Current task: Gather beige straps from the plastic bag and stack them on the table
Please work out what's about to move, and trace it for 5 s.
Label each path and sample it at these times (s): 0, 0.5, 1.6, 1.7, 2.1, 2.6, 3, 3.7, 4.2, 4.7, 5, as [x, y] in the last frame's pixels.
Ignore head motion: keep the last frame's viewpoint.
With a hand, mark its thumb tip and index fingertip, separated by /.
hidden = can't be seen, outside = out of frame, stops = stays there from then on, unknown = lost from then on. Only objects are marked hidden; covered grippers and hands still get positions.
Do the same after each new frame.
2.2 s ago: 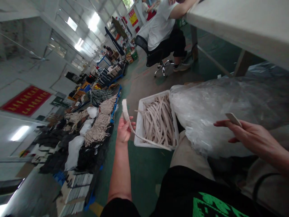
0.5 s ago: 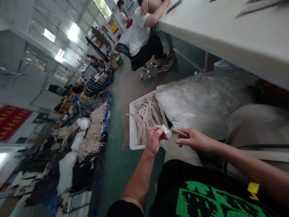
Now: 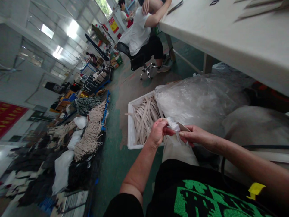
beige strap: [184, 128] [185, 124] [186, 120] [186, 119] [183, 135] [182, 135] [181, 136] [182, 133] [181, 135] stops
clear plastic sleeve: [174, 127] [179, 130] [187, 139] [185, 140] [172, 134] [171, 130] stops
left hand: [168, 120]/[168, 124] [166, 118]/[172, 125] [199, 157]/[197, 160] [194, 151]/[193, 152] [165, 127]/[166, 130] [170, 128]/[171, 130] [173, 128]/[173, 130] [170, 126]/[170, 130] [172, 128]/[173, 130] stops
right hand: [177, 134]/[181, 139] [176, 128]/[188, 135] [178, 123]/[180, 127] [180, 123]/[180, 126] [180, 139]/[188, 150] [178, 138]/[186, 149] [177, 138]/[186, 150] [177, 135]/[186, 148] [177, 138]/[186, 151] stops

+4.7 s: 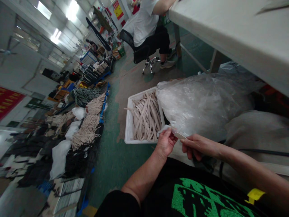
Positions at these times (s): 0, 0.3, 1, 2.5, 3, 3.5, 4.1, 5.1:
beige strap: [180, 136] [181, 136] [182, 133] [176, 135] [180, 137] [179, 135] [186, 135] [191, 147]
clear plastic sleeve: [169, 129] [169, 129] [169, 129] [153, 126] [155, 127] [161, 127] [162, 126] [191, 147]
left hand: [171, 127]/[171, 129] [171, 127]/[171, 130] [172, 128]/[172, 130] [164, 132]/[168, 131] [163, 131]/[166, 130] [169, 130]/[170, 131] [174, 128]/[172, 131] [143, 118]/[145, 119]
right hand: [176, 140]/[184, 152] [177, 138]/[185, 152] [178, 136]/[184, 149] [179, 135]/[189, 141] unknown

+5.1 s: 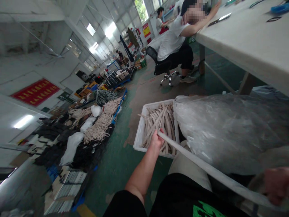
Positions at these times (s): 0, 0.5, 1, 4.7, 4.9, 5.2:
beige strap: [210, 170] [193, 191] [210, 155] hidden hidden hidden
clear plastic sleeve: [210, 170] [193, 191] [210, 155] hidden hidden hidden
left hand: [159, 127]/[161, 128] [195, 148]/[201, 154] [217, 153]/[220, 161] unknown

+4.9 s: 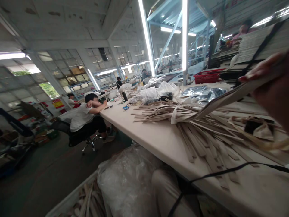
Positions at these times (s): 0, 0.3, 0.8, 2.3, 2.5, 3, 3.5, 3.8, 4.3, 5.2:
bunch of beige straps: [230, 96] [213, 138] outside hidden hidden [151, 214] outside outside outside outside

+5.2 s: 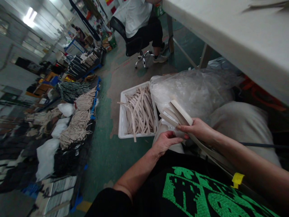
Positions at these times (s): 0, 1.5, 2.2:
bunch of beige straps: [199, 140] [201, 134] [198, 135]
clear plastic sleeve: [177, 131] [154, 118] [155, 120]
left hand: [184, 138]/[183, 134] [158, 116]/[160, 119] [167, 123]/[168, 125]
right hand: [173, 128]/[181, 130] [183, 130]/[189, 133] [178, 131]/[184, 135]

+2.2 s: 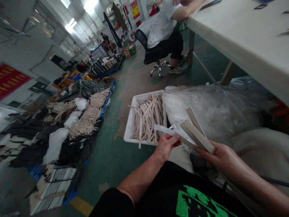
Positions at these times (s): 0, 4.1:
clear plastic sleeve: [167, 131] [167, 137]

